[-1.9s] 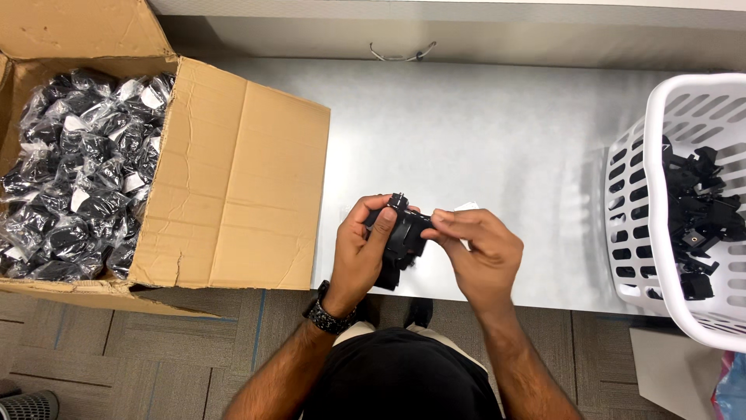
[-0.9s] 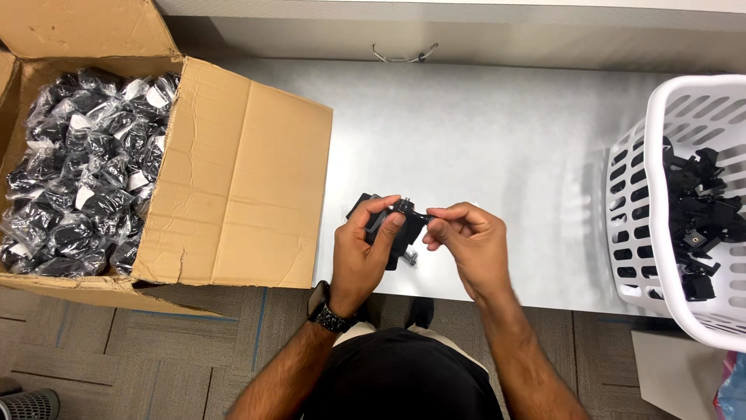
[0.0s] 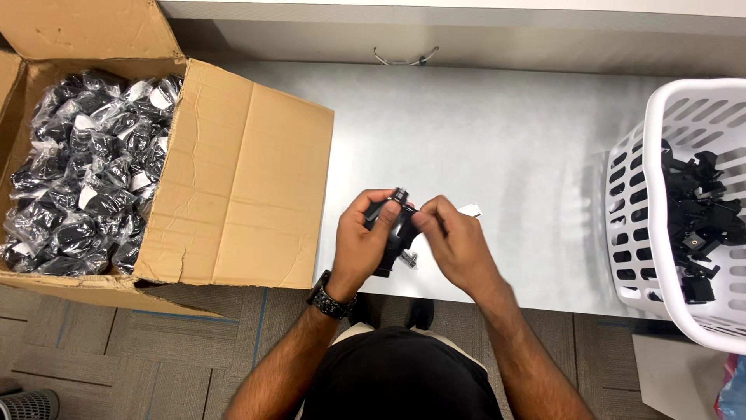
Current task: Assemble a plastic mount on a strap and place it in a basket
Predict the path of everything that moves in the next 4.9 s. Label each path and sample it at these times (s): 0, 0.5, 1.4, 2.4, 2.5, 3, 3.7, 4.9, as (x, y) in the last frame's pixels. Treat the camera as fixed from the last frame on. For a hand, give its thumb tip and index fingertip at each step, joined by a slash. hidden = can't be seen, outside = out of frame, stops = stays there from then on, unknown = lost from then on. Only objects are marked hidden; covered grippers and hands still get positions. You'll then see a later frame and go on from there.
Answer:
black strap with plastic mount: (394, 228) (395, 219) (392, 216) (393, 227) (392, 226) (392, 225) (394, 230) (355, 228)
black thumbscrew: (415, 213) (426, 220) (427, 222) (415, 215) (419, 217) (417, 221) (424, 233) (383, 230)
left hand: (398, 203)/(399, 192) (403, 207)/(405, 194) (404, 213)/(406, 198) (393, 203)/(394, 193) (389, 202)/(391, 193) (400, 203)/(402, 193) (403, 216)/(410, 206) (358, 212)/(358, 203)
right hand: (417, 212)/(423, 225) (432, 204)/(440, 237) (434, 206)/(435, 241) (422, 215)/(417, 237) (410, 226)/(420, 223) (427, 216)/(424, 248) (417, 238)/(425, 242) (379, 240)/(393, 221)

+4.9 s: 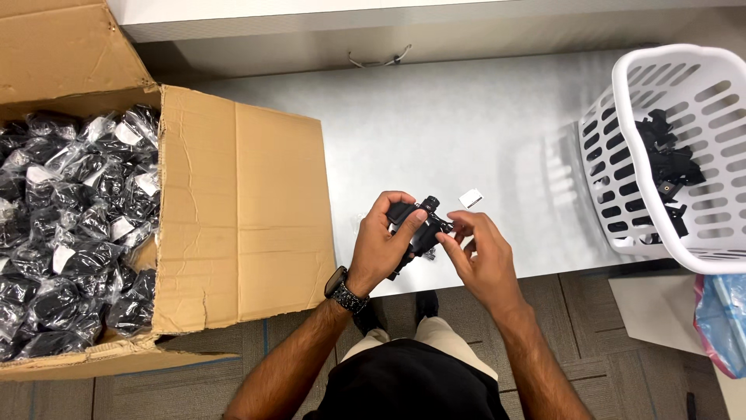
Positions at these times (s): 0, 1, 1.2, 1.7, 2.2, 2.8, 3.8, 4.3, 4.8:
black strap with plastic mount: (416, 229) (707, 215) outside outside outside (686, 189) (608, 182) (584, 164) (546, 130)
black thumbscrew: (443, 225) (517, 209) (537, 207) (542, 200) (518, 192) (500, 203) (514, 217) (506, 220) hidden
left hand: (423, 212)/(415, 204) (522, 206)/(512, 189) (540, 204)/(532, 186) (551, 196)/(545, 193) (517, 186)/(507, 174) (500, 198)/(493, 179) (504, 214)/(537, 198) (492, 216)/(519, 198) (435, 216)/(432, 199)
right hand: (441, 236)/(452, 215) (528, 200)/(519, 234) (540, 193)/(550, 224) (545, 207)/(543, 199) (525, 178)/(516, 213) (509, 192)/(507, 228) (525, 221)/(501, 226) (512, 204)/(500, 242) (448, 226)/(446, 222)

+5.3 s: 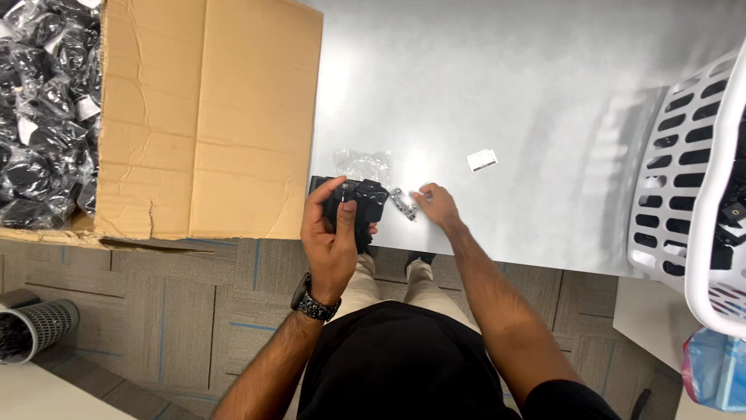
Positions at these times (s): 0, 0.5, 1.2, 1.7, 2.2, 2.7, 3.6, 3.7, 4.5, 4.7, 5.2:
black strap with plastic mount: (357, 208) (374, 208) (421, 184) (430, 191) outside stops
black plastic phone clamp: (403, 204) (403, 204) (481, 175) (502, 202) (464, 199) (438, 206) (452, 223) (452, 226) (442, 242) (440, 248) (432, 246)
clear plastic bag: (403, 204) (403, 204) (481, 171) (502, 198) (463, 195) (441, 205) (452, 221) (452, 223) (442, 242) (440, 248) (432, 246)
left hand: (345, 200)/(341, 178) (355, 199)/(351, 176) (411, 187)/(404, 158) (417, 183)/(404, 160) (438, 196)/(439, 167) (415, 211)/(417, 177) (453, 263)/(434, 213) (454, 265)/(433, 214) (439, 251)/(459, 220) (427, 250)/(460, 229) (415, 248)/(466, 235)
right hand: (410, 194)/(418, 191) (414, 206)/(426, 190) (470, 194)/(474, 182) (492, 222)/(503, 208) (469, 222)/(498, 186) (472, 223)/(480, 205) (491, 212)/(497, 213) (482, 216)/(488, 217) (468, 257)/(457, 230) (455, 265)/(450, 243) (447, 258)/(447, 241)

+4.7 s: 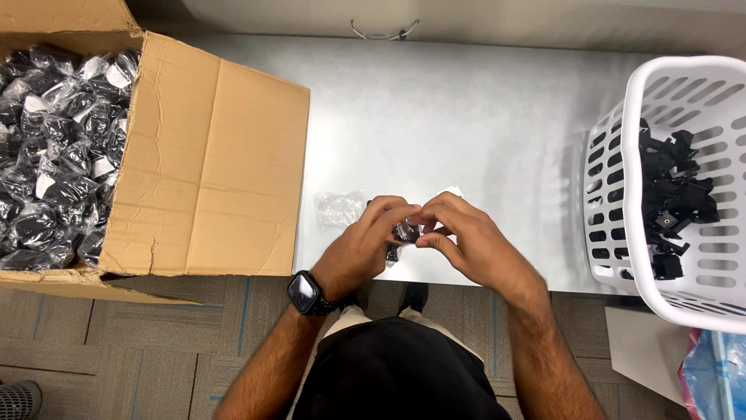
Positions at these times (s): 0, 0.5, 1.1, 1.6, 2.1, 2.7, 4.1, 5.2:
black plastic phone clamp: (407, 231) (401, 231) (402, 223) (396, 237) (404, 226) (390, 210) (415, 211) (508, 169)
clear plastic bag: (407, 231) (400, 227) (401, 214) (397, 229) (406, 215) (409, 206) (411, 200) (353, 165)
left hand: (398, 235)/(419, 211) (388, 234)/(422, 211) (392, 219)/(408, 202) (407, 223)/(409, 214) (401, 207)/(401, 207) (356, 196)/(356, 202) (386, 217)/(380, 210) (319, 181)/(323, 180)
right hand: (419, 240)/(414, 223) (413, 239)/(413, 227) (418, 225)/(416, 226) (416, 217)/(416, 212) (417, 212)/(416, 207) (450, 208)/(453, 210) (434, 219)/(441, 205) (518, 183)/(534, 180)

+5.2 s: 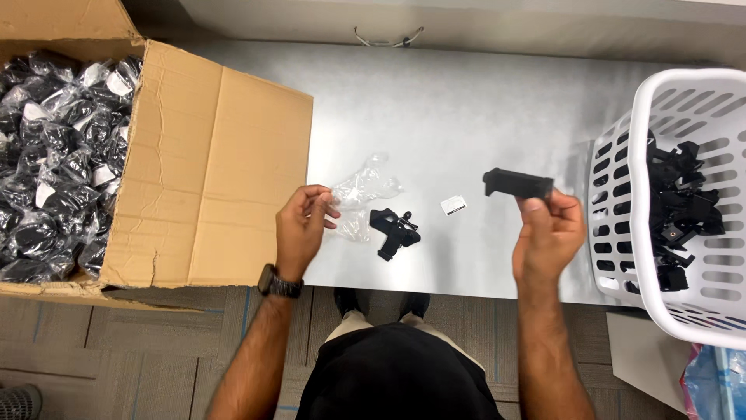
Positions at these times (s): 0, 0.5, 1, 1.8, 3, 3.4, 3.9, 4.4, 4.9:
black strap with plastic mount: (394, 231) (394, 231) (389, 232) (395, 224) (394, 247) (395, 239) (398, 252) (406, 275) (409, 277)
black thumbscrew: (409, 225) (409, 225) hidden hidden hidden hidden (412, 256) (423, 277) (430, 276)
black plastic phone clamp: (519, 184) (456, 221) (408, 227) (418, 224) (439, 238) (441, 235) (457, 241) (447, 248) (445, 244)
clear plastic bag: (364, 186) (351, 212) (335, 196) stops
left hand: (325, 195)/(329, 193) (336, 218)/(335, 213) (336, 235)/(330, 229) (388, 208)/(389, 208) (403, 236)/(407, 214) (406, 240)/(408, 243) (402, 236)/(405, 230) (413, 238)/(423, 254) (423, 247)/(423, 261)
right hand: (529, 200)/(545, 197) (464, 196)/(461, 191) (391, 244)/(393, 226) (409, 228)/(404, 226) (415, 239)/(419, 226) (409, 232)/(424, 218) (473, 215)/(445, 199) (467, 228)/(442, 208) (459, 221)/(435, 207)

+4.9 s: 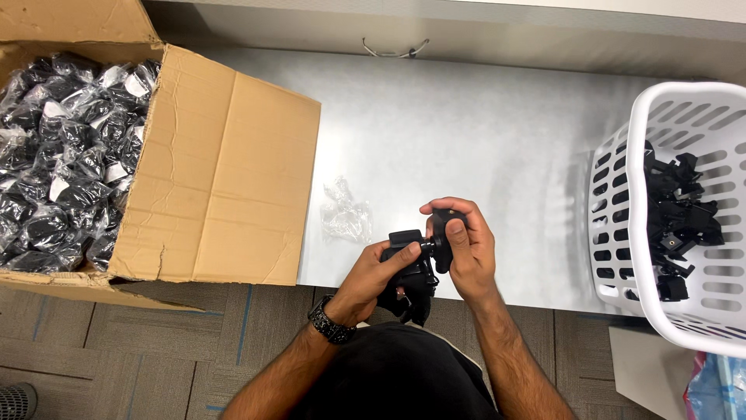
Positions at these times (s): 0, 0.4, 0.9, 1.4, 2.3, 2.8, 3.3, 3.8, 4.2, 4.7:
black strap with plastic mount: (408, 270) (402, 256) (389, 235) (387, 237) (381, 228) (386, 233) (386, 242) (392, 239) (378, 223) (380, 224)
black plastic phone clamp: (443, 239) (440, 242) (440, 247) (435, 248) (426, 230) (425, 232) (424, 238) (441, 255) (422, 238) (430, 232)
left hand: (423, 242)/(422, 257) (421, 240)/(418, 232) (433, 266)/(414, 232) (421, 263)/(411, 229) (411, 245)/(401, 217) (410, 240)/(406, 217) (400, 238)/(404, 220) (417, 245)/(413, 225) (419, 252)/(409, 234) (414, 245)/(401, 222)
right hand: (456, 216)/(434, 204) (444, 228)/(425, 215) (441, 219)/(412, 209) (442, 284)/(426, 197) (426, 253)/(427, 224) (426, 259)/(427, 223) (424, 283)/(431, 246) (431, 292)/(427, 238) (418, 212)/(415, 246) (437, 217)/(422, 196)

